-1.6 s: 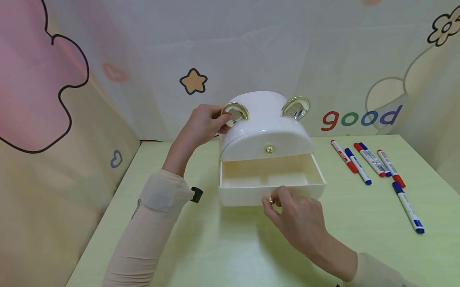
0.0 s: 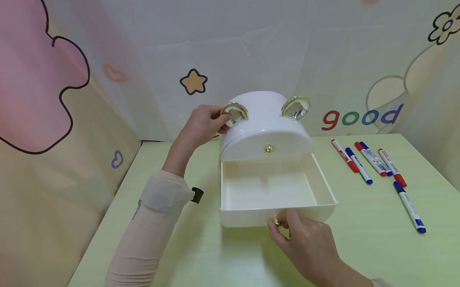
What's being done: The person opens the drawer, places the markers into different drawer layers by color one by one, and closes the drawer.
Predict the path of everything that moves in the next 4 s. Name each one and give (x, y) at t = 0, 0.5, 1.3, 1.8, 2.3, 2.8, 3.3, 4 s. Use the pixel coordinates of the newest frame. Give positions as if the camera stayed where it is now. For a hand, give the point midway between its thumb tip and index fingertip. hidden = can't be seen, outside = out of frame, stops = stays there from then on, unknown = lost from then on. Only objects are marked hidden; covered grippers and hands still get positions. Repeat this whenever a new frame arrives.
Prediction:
right hand: (274, 216) (274, 219) (305, 211) (347, 195) (384, 179) (395, 172) (388, 163) (366, 153)

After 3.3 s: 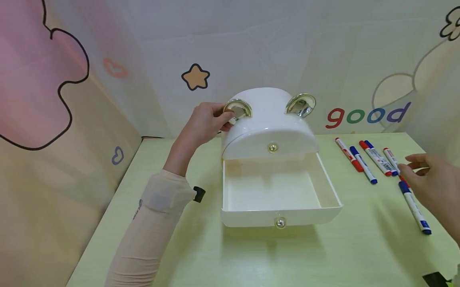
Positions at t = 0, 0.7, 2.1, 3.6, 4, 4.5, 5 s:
red-capped whiteboard marker: (349, 155) (349, 155) (345, 150) (347, 150) (356, 145) (364, 137) (357, 132)
right hand: (394, 164) (371, 153) (344, 154) (344, 163) (353, 156) (361, 149) (357, 146)

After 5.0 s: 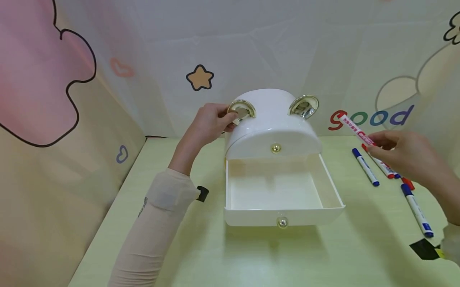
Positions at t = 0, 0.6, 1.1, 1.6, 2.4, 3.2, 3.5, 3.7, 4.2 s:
red-capped whiteboard marker: (359, 133) (342, 137) (315, 153) (290, 173) (276, 196) hidden hidden hidden hidden
right hand: (359, 147) (345, 151) (320, 162) (297, 177) (284, 197) (283, 195) (292, 185) (302, 177) (333, 162)

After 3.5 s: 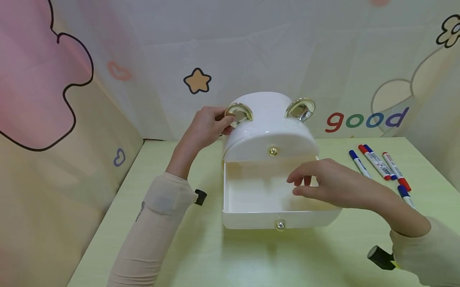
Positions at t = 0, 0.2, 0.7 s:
right hand: (290, 187) (300, 179) (330, 164)

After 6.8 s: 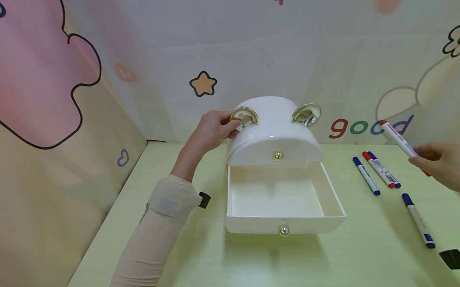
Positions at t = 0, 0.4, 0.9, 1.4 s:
red-capped whiteboard marker: (405, 147) (392, 137) (361, 145) hidden
right hand: (401, 152) (392, 148) (366, 158) unknown

